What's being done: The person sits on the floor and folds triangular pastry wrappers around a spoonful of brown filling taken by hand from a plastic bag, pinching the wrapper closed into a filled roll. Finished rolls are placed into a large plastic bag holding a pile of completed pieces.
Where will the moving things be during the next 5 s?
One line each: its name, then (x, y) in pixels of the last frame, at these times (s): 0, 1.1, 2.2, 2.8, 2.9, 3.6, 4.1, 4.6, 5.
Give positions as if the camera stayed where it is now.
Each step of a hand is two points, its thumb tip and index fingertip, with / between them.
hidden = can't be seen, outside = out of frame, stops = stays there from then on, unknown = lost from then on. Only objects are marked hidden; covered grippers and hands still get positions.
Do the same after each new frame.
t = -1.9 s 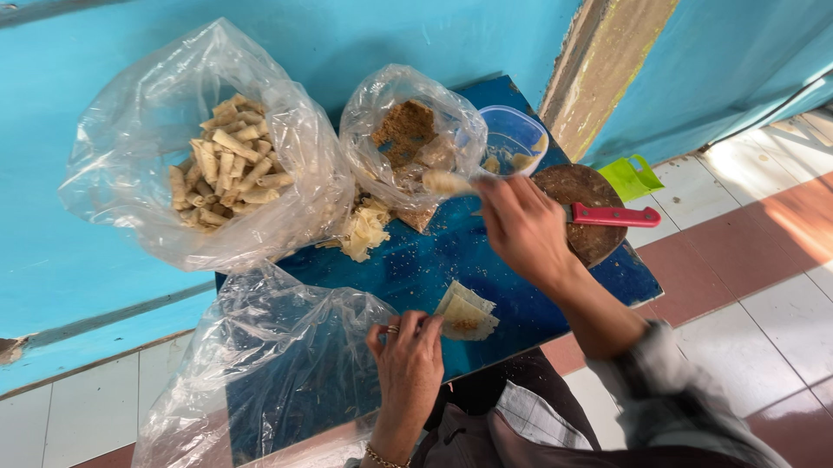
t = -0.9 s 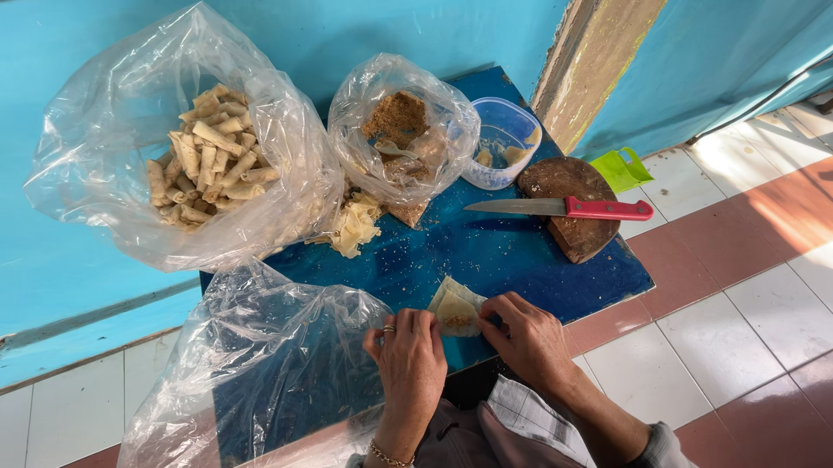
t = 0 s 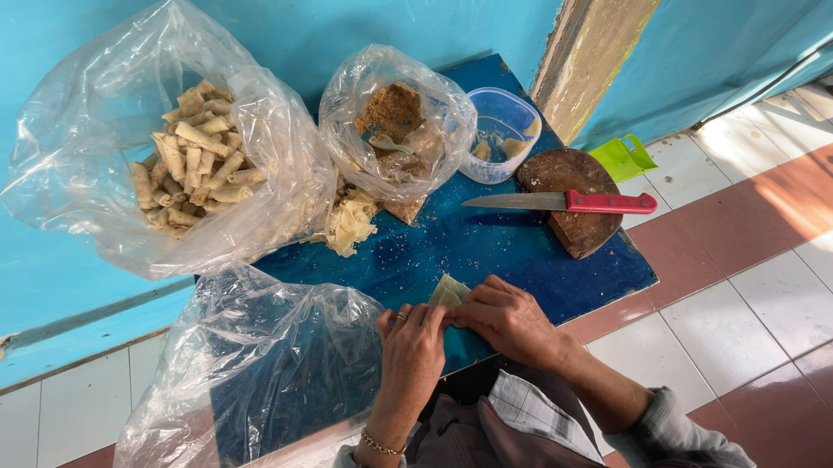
pastry wrapper with brown filling: (449, 296) (447, 294) (446, 292) (447, 290) (446, 289) (444, 289) (439, 289) (443, 244) hidden
left hand: (442, 322)/(444, 312) (446, 312)/(444, 309) (443, 308)/(440, 306) (442, 304)/(439, 304) (443, 307)/(436, 306) (438, 304)/(436, 295) (435, 294)/(433, 287) (439, 296)/(430, 278) (438, 292)/(431, 292)
right hand: (458, 326)/(455, 314) (458, 312)/(459, 304) (455, 308)/(459, 293) (453, 316)/(454, 304) (453, 312)/(456, 301) (455, 300)/(452, 290) (450, 291)/(445, 278) (443, 248)/(440, 235) (240, 152)/(183, 126)

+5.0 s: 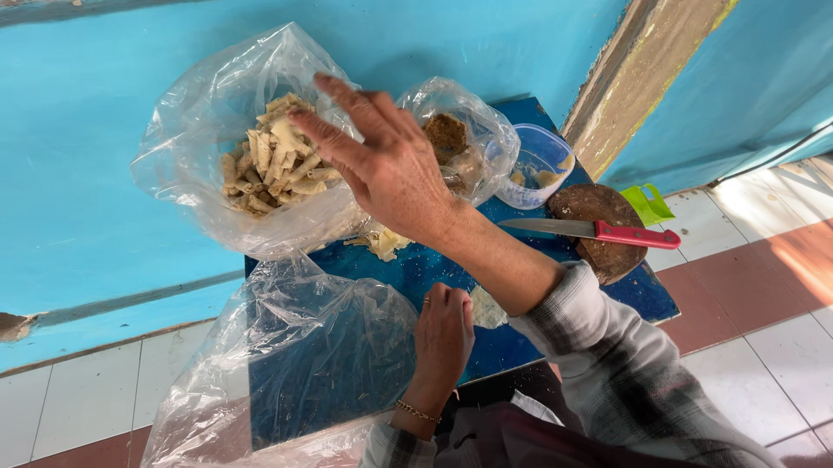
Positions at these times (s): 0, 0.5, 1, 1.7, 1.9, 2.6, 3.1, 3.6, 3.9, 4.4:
plain triangular pastry wrapper: (487, 308) (486, 312) (478, 315) stops
left hand: (469, 303)/(462, 302) (469, 307)/(463, 300) (470, 341)/(465, 327) (430, 315)/(408, 291) (459, 338)/(454, 319) (456, 338)/(452, 326) stops
right hand: (338, 148)/(306, 121) (483, 185)/(477, 165) (500, 200)/(496, 184) (531, 201)/(534, 182) (505, 290)/(469, 280) (496, 318)/(464, 302) (540, 163)/(533, 153) (433, 163)/(446, 161) (437, 160)/(440, 154) (441, 156)/(438, 157)

